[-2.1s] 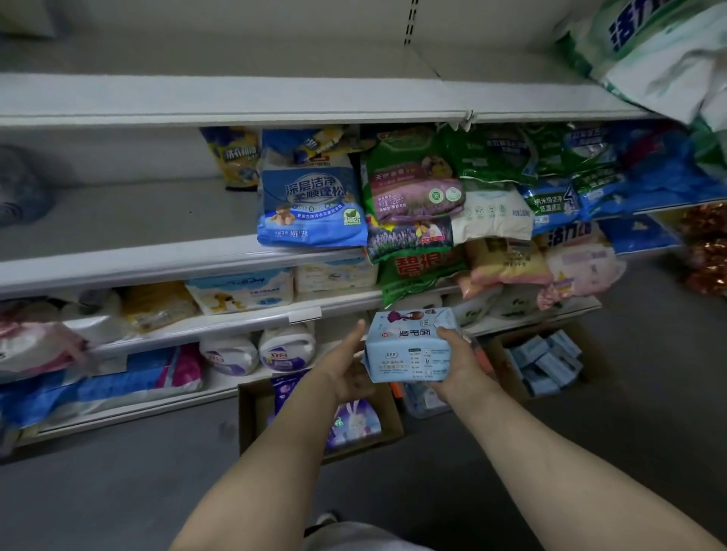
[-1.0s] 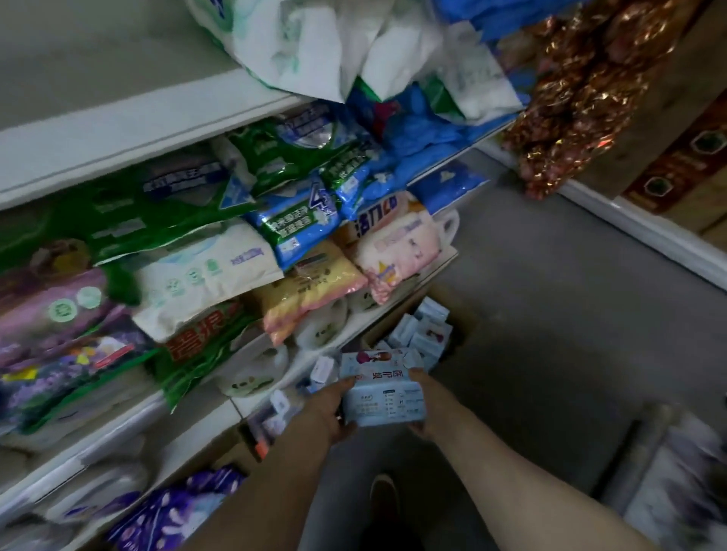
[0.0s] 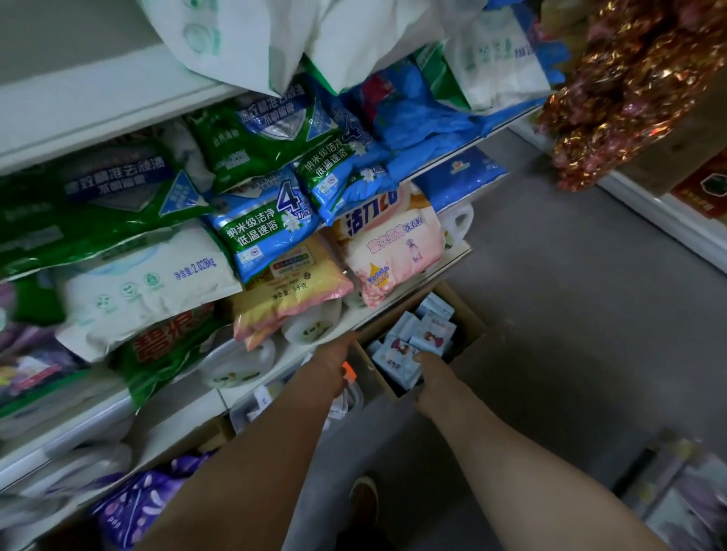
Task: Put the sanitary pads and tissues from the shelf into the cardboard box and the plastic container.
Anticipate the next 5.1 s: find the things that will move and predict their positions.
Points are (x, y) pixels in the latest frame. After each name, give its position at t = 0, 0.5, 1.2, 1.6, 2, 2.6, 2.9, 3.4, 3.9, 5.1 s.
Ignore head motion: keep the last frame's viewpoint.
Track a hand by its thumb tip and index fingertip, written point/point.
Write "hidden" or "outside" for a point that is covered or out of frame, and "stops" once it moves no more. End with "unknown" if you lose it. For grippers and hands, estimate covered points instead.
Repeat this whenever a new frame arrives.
left hand: (359, 332)/(352, 346) (229, 390)/(233, 404) outside unknown
right hand: (411, 355)/(411, 359) (285, 381)/(287, 386) outside unknown

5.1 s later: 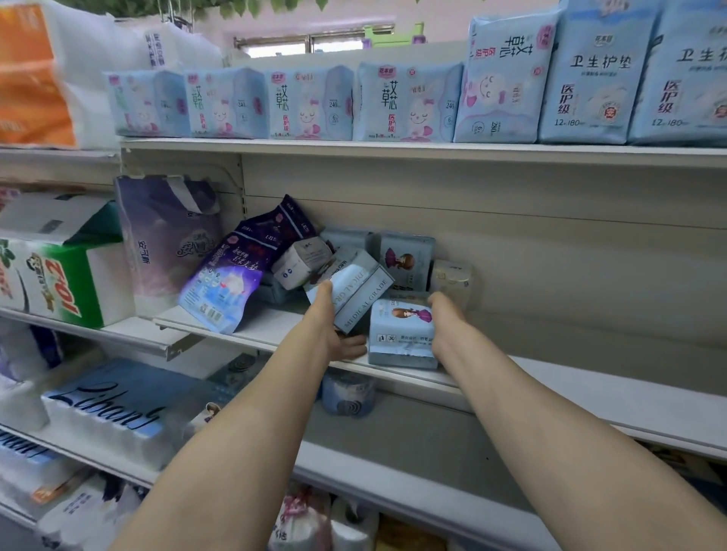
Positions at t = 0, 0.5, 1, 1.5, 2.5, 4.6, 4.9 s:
light blue sanitary pad pack: (356, 290) (381, 295) (500, 322) outside outside outside outside
light blue sanitary pad pack: (403, 333) (441, 339) (578, 385) outside outside outside outside
left hand: (339, 276)/(351, 314) (372, 289)/(381, 315) (523, 335)/(529, 358) outside outside unknown
right hand: (423, 303)/(417, 312) (453, 303)/(445, 322) (618, 374)/(614, 383) outside unknown

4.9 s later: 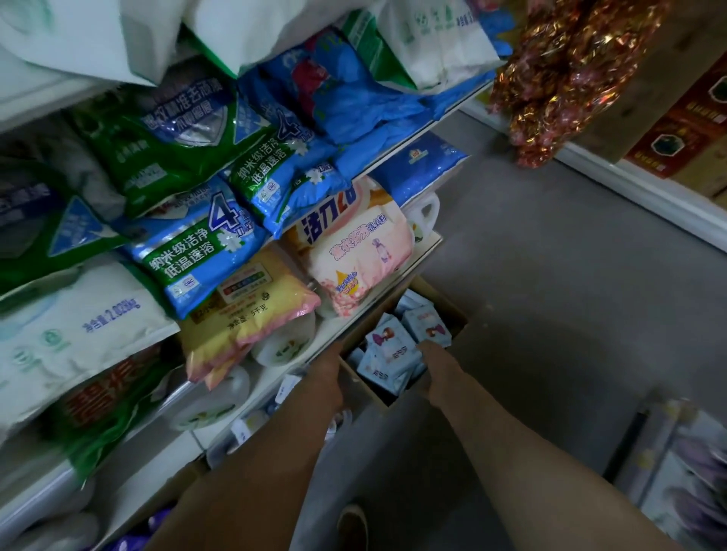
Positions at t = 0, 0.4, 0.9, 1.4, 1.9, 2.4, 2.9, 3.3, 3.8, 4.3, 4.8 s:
left hand: (351, 344)/(358, 358) (269, 361)/(271, 380) outside unknown
right hand: (412, 348)/(415, 353) (333, 360)/(337, 371) outside unknown

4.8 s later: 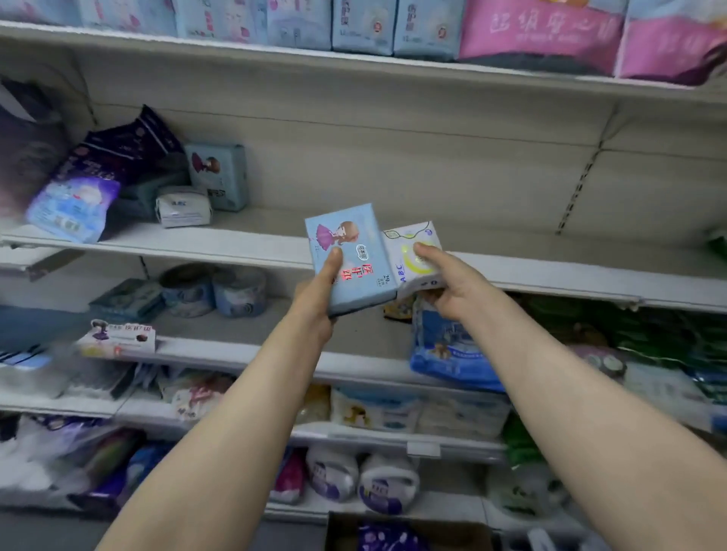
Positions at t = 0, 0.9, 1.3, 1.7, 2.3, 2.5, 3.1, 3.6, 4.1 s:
light blue sanitary pad pack: (350, 258) (448, 505) (495, 502) (528, 503) (592, 509) (616, 514) outside outside outside
small white and yellow ABC pack: (413, 258) outside outside outside hidden hidden hidden hidden hidden
left hand: (345, 252)/(345, 263) (451, 490)/(444, 507) (498, 486)/(495, 503) (529, 485)/(530, 506) (594, 485)/(595, 509) (615, 489)/(618, 516) outside outside outside
right hand: (407, 249)/(409, 255) (545, 543)/outside (628, 531)/(621, 547) outside (647, 526)/(622, 537) (666, 527)/(640, 527) outside outside outside

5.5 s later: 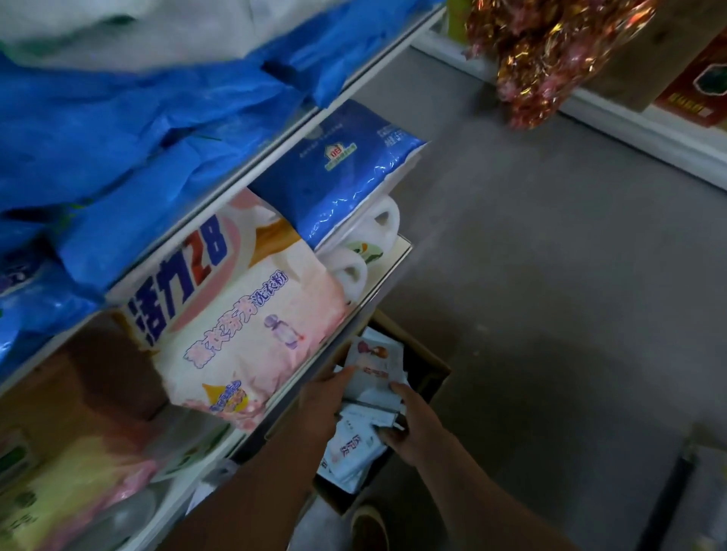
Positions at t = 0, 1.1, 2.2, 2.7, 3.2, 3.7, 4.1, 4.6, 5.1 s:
light blue sanitary pad pack: (374, 377) (432, 383) (417, 376) (420, 380) (418, 383) (418, 383) (418, 383) hidden hidden
left hand: (362, 371)/(356, 378) (413, 387)/(415, 387) (405, 368)/(405, 368) (414, 364)/(407, 378) (389, 365)/(403, 386) (302, 432)/(325, 450) outside unknown
right hand: (383, 399)/(397, 386) (434, 382)/(440, 391) (424, 384)/(427, 385) (428, 390)/(436, 393) (420, 410)/(421, 418) (337, 468)/(354, 472) outside unknown

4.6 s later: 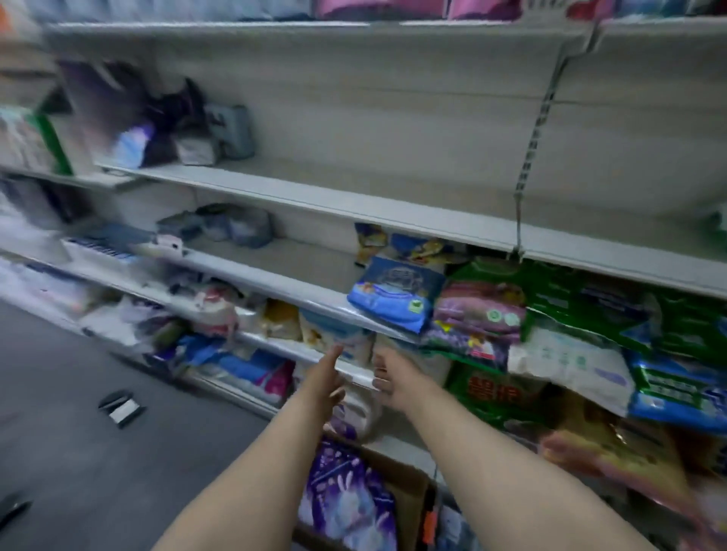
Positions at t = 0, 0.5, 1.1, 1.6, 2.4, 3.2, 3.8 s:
left hand: (346, 347)/(347, 365) (215, 246)/(219, 268) (148, 172)/(151, 202) (127, 133)/(134, 151) (116, 124)/(127, 136) stops
right hand: (370, 352)/(366, 360) (251, 251)/(249, 259) (205, 177)/(203, 185) (190, 147)/(186, 155) (162, 124)/(174, 126) (177, 127)/(174, 124) (173, 105)/(181, 112)

